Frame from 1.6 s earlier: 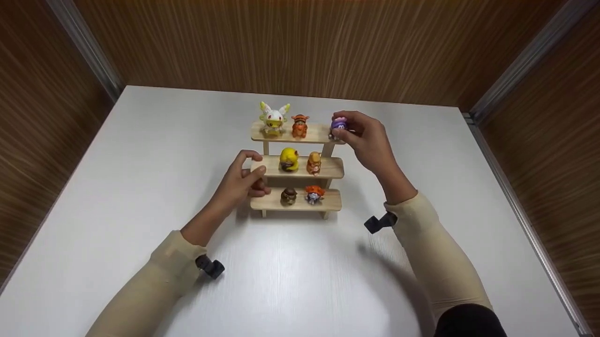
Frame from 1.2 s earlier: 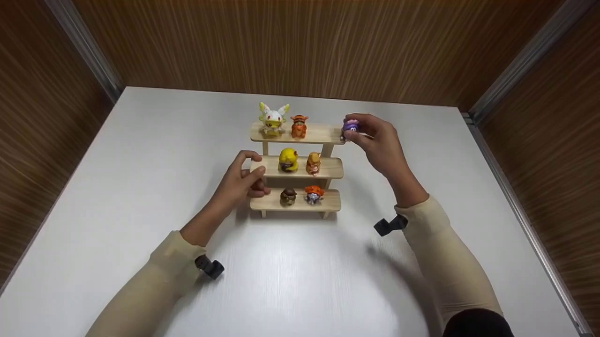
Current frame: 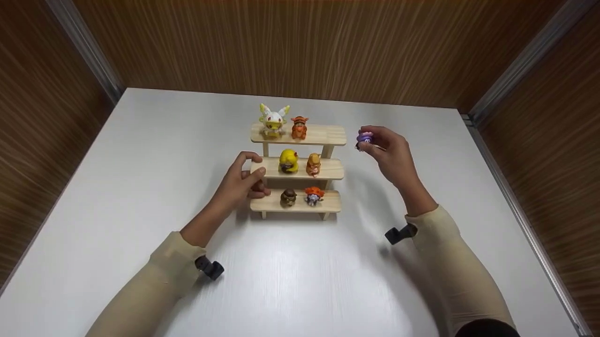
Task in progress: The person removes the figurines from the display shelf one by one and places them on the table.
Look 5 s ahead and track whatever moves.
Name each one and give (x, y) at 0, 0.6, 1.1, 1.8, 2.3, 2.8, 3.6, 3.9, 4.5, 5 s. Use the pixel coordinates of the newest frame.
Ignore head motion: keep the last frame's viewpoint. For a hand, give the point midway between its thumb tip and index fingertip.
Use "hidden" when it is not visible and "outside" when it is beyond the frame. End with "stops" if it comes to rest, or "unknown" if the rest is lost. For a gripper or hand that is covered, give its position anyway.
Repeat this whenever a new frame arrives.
purple and white figurine: (364, 139) (361, 147) (358, 152) (355, 158) (353, 163) (350, 167) stops
right hand: (364, 135) (361, 143) (358, 148) (356, 155) (353, 160) (352, 164) (351, 167) (351, 167) (350, 166) (352, 161)

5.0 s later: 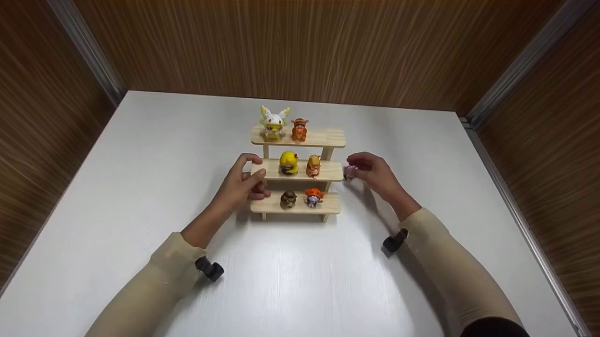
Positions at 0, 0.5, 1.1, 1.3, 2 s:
right hand: (352, 163) (352, 154) (349, 141) (348, 138) (338, 125)

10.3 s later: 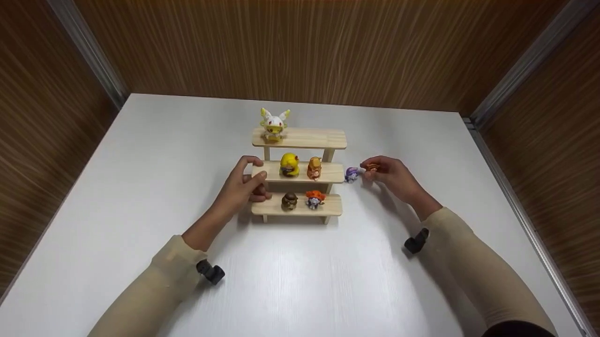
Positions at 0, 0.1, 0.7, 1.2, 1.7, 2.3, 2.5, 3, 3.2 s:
right hand: (368, 167) (367, 168) (365, 172) (365, 173) (364, 174) (367, 168) (368, 162) (365, 148) (362, 142)

